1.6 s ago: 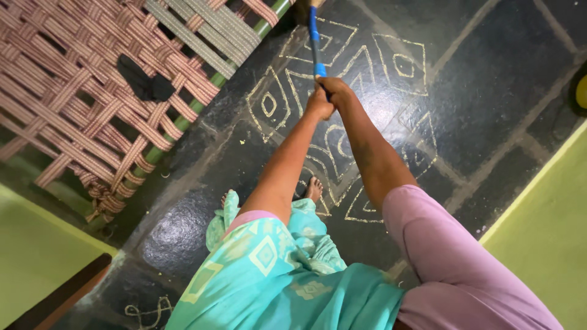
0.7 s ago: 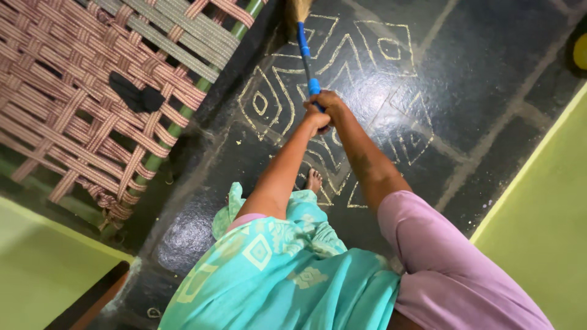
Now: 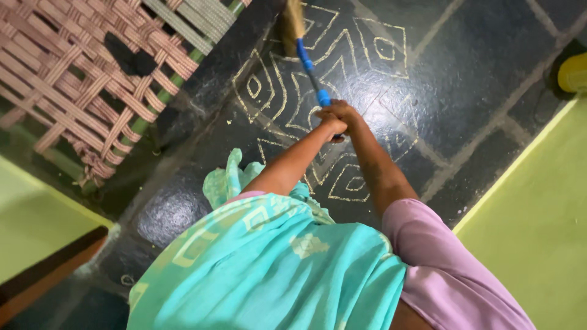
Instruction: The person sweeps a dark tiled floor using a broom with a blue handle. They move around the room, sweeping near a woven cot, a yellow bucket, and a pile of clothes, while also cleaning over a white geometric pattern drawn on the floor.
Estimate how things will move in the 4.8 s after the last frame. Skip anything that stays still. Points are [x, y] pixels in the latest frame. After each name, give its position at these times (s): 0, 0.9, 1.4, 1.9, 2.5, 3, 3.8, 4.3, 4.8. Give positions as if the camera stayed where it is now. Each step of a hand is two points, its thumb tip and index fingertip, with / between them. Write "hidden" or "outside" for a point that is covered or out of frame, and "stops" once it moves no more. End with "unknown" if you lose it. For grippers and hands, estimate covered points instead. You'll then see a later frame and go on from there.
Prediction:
grass broom with blue handle: [306, 62] [322, 76] [336, 83] [354, 68] [296, 66] [332, 60] [339, 58] [327, 92] [316, 24]
left hand: [348, 127]/[342, 121] [363, 138]/[353, 132] [377, 160]/[369, 154] [375, 145]/[369, 139] [329, 143]/[326, 137] [329, 145]/[328, 140] [306, 97]/[307, 94] [282, 112]/[284, 109] [289, 76]/[290, 71]
right hand: [316, 111]/[317, 109] [333, 125]/[340, 121] [355, 140]/[357, 125] [354, 123]/[362, 109] [308, 118]/[314, 103] [317, 113]/[329, 102] [300, 72]/[310, 70] [281, 91]/[288, 91] [280, 55]/[288, 55]

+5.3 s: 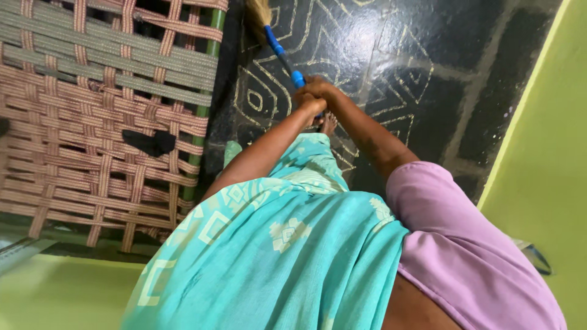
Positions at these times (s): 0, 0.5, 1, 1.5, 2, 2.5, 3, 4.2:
grass broom with blue handle: [278, 49] outside [307, 16] outside outside outside outside [410, 10]
left hand: [327, 102]/[318, 100] [370, 65]/[367, 64] [380, 64]/[376, 66] [381, 41]/[374, 41] [363, 24]/[356, 25] outside [354, 7]/[349, 7] [381, 42]/[383, 39]
right hand: [296, 94]/[299, 86] [339, 53]/[348, 42] [352, 63]/[345, 48] [352, 37]/[355, 31] [331, 24]/[325, 12] outside outside [373, 13]/[372, 20]

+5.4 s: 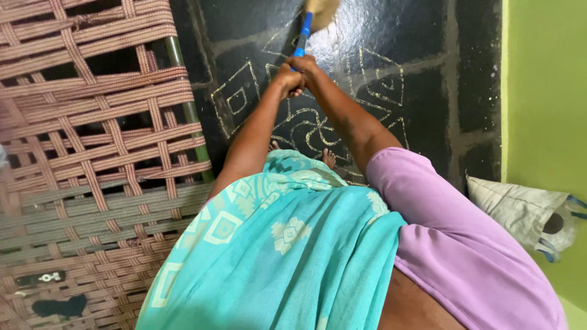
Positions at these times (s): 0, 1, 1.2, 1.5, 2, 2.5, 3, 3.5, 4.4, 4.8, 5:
grass broom with blue handle: [305, 32] [339, 8] outside outside outside outside outside outside outside outside outside
left hand: [303, 84]/[300, 73] [325, 56]/[324, 53] [340, 37]/[331, 31] [372, 35]/[343, 16] [393, 39]/[390, 24] [398, 12]/[367, 1] [393, 31]/[391, 20] outside outside outside outside
right hand: [284, 62]/[288, 66] [309, 35]/[311, 45] [317, 20]/[319, 23] [353, 12]/[356, 12] [375, 16]/[373, 27] outside/[371, 0] [375, 10]/[374, 17] outside outside outside outside

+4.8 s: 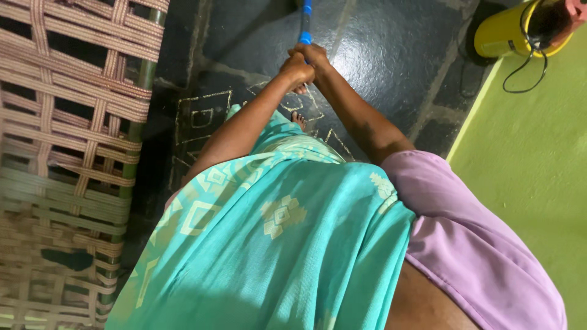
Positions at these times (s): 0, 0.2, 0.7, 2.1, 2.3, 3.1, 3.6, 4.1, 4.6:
grass broom with blue handle: [307, 10] [315, 40] [273, 11] [279, 45] [272, 44] [246, 27] [220, 94] [218, 108] [207, 199]
left hand: [310, 79]/[307, 78] [305, 82]/[304, 79] [292, 76]/[285, 73] [329, 47]/[323, 54] [324, 45]/[309, 53] [299, 45]/[297, 48] [270, 80]/[268, 83] [269, 109]/[268, 109] [249, 178]/[248, 178]
right hand: [295, 45]/[297, 51] [288, 55]/[289, 60] [274, 45]/[273, 49] [318, 74]/[319, 72] [328, 79]/[324, 67] [293, 73]/[295, 69] [277, 106]/[272, 101] [271, 145]/[264, 136] [259, 209]/[252, 203]

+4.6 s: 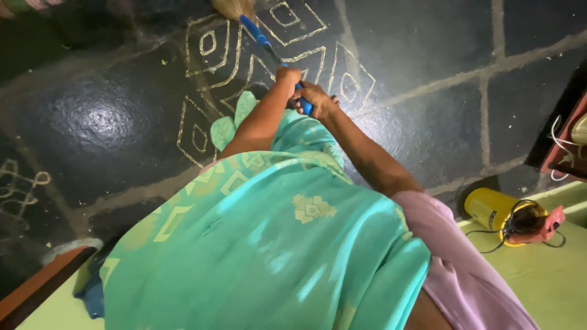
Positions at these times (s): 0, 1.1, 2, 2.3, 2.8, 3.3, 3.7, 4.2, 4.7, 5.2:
grass broom with blue handle: [261, 39] [247, 136] [200, 166] [172, 190] [136, 200] [114, 217] [66, 180] [23, 216] outside outside
left hand: [302, 74]/[298, 74] [292, 137]/[290, 139] [250, 161]/[249, 162] [222, 185]/[220, 185] [191, 196]/[185, 193] [164, 202]/[163, 202] [130, 177]/[127, 176] [67, 187]/[69, 188] [21, 170]/[23, 171] outside
right hand: [293, 96]/[293, 87] [294, 168]/[292, 162] [248, 203]/[243, 192] [221, 216]/[215, 205] [183, 241]/[175, 227] [161, 233]/[155, 222] [115, 215]/[111, 205] [67, 208]/[67, 203] [5, 193]/[7, 191] outside

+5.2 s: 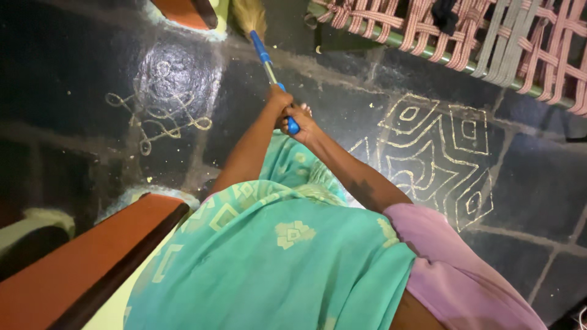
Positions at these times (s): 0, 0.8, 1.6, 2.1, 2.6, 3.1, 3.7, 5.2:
grass broom with blue handle: [264, 57] outside outside outside outside outside outside outside
left hand: [290, 96]/[287, 97] [299, 11]/[292, 8] outside outside outside outside outside outside
right hand: [283, 112]/[284, 108] [290, 15]/[292, 13] outside outside outside outside outside outside

